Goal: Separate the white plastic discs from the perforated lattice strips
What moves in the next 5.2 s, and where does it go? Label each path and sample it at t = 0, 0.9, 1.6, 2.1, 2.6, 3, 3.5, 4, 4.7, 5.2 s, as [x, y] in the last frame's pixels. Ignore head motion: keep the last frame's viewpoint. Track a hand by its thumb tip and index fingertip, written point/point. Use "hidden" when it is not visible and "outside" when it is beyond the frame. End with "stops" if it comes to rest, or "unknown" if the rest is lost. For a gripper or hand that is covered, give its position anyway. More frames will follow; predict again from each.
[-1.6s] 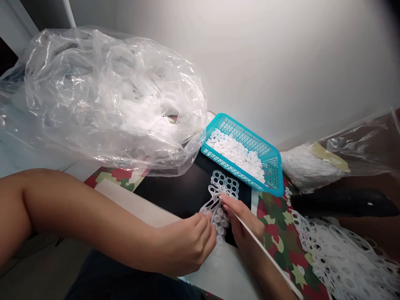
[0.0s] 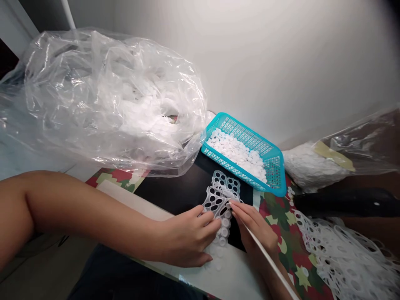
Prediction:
long flat white stick: [269, 259] [282, 256] [283, 250] [261, 269] [281, 254] [283, 256] [291, 255] [327, 248] [318, 234] [324, 246]
left hand: [213, 258]/[210, 231] [211, 257]/[228, 226] [212, 255]/[226, 227] [211, 256]/[217, 234] [211, 259]/[217, 238] [211, 258]/[218, 236] [211, 259]/[218, 238] [211, 260]/[216, 239] [210, 260]/[218, 236] [211, 256]/[219, 239]
right hand: [237, 217]/[228, 207] [244, 226]/[232, 218] [239, 227]/[229, 218] [237, 228]/[225, 214] [252, 212]/[247, 200] [254, 208]/[249, 196] [261, 206]/[257, 194] [294, 206]/[298, 190] [286, 196]/[284, 183] [291, 201]/[285, 190]

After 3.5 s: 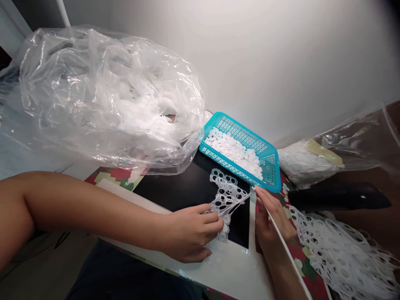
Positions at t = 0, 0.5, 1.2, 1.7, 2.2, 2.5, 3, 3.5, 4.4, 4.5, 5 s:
long flat white stick: [285, 247] [318, 239] [310, 226] [316, 237] [320, 240] [317, 241] [254, 225] [253, 220] [247, 259] [260, 249] [261, 246]
perforated white lattice strip: [225, 203] [221, 203] [221, 202] [220, 202] [220, 202] [220, 201] [222, 193] [221, 191] [221, 193] [224, 193] [218, 195]
left hand: [210, 254]/[217, 234] [210, 255]/[214, 234] [209, 255]/[217, 232] [210, 251]/[217, 235] [208, 251]/[212, 242] [206, 254]/[220, 241] [207, 270]/[221, 244] [206, 269]/[220, 238] [203, 275]/[220, 241] stops
right hand: [257, 201]/[254, 190] [288, 201]/[291, 186] [281, 192]/[278, 179] [285, 196]/[279, 186] [288, 197]/[285, 185] [278, 199]/[271, 188] [220, 213]/[210, 207] [221, 216]/[214, 214] [218, 218]/[207, 208] [229, 212]/[217, 199] [229, 226]/[214, 213]

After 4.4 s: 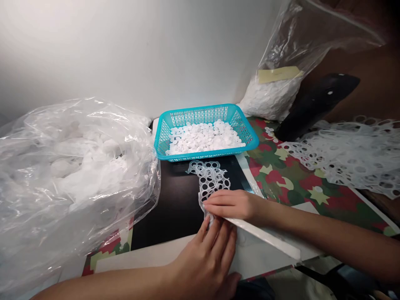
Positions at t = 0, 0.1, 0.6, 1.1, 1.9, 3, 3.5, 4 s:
long flat white stick: [262, 236] [265, 222] [267, 216] [266, 217] [266, 250] [270, 198] [278, 232] [275, 194]
perforated white lattice strip: [211, 188] [211, 188] [209, 192] [209, 193] [209, 192] [211, 196] stops
right hand: [219, 217]/[205, 214] [222, 207]/[205, 201] [230, 217]/[212, 215] [230, 219]/[216, 215] [221, 213]/[211, 211] [236, 211]/[222, 210] [234, 210]/[218, 206] [242, 216]/[226, 215]

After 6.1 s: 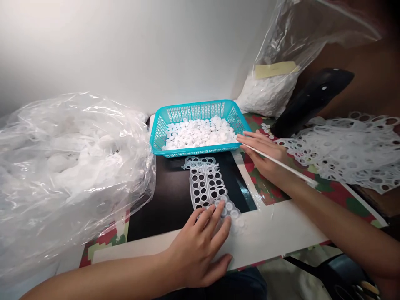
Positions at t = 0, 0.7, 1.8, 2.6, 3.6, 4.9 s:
long flat white stick: [279, 164] [259, 199] [254, 215] [276, 216] [261, 207] [276, 200]
left hand: [228, 260]/[230, 221] [226, 250]/[228, 221] [234, 271]/[231, 225] [235, 276]/[233, 223] stops
right hand: [245, 147]/[236, 140] [221, 201]/[210, 201] [222, 215]/[208, 213] [224, 199]/[211, 191] [228, 212]/[216, 211] [234, 206]/[224, 208]

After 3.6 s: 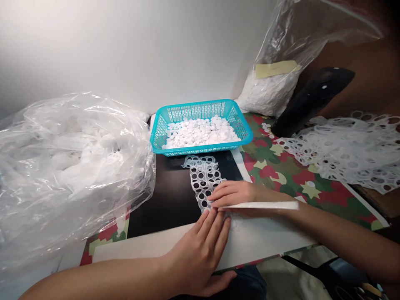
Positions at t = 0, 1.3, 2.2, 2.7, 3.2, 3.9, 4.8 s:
long flat white stick: [260, 206] [274, 199] [279, 229] [268, 188] [277, 204] [277, 219] [270, 192]
right hand: [226, 210]/[215, 210] [233, 205]/[222, 206] [231, 206]/[222, 207] [232, 204]/[221, 202] [232, 205]/[222, 205] [230, 196]/[216, 193] [230, 197]/[219, 198]

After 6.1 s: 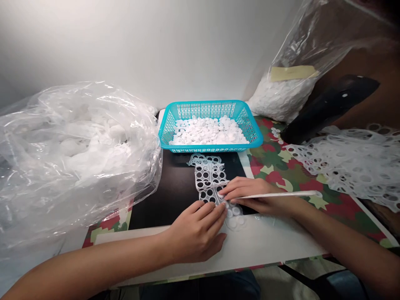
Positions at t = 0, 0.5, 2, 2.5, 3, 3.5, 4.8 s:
long flat white stick: [276, 195] [277, 195] [299, 172] [306, 183] [281, 192] [282, 198] [298, 204]
right hand: [236, 204]/[225, 204] [238, 203]/[227, 205] [260, 154]/[250, 143] [255, 165]/[244, 161] [241, 200]/[230, 200] [239, 203]/[228, 201] [243, 196]/[231, 194]

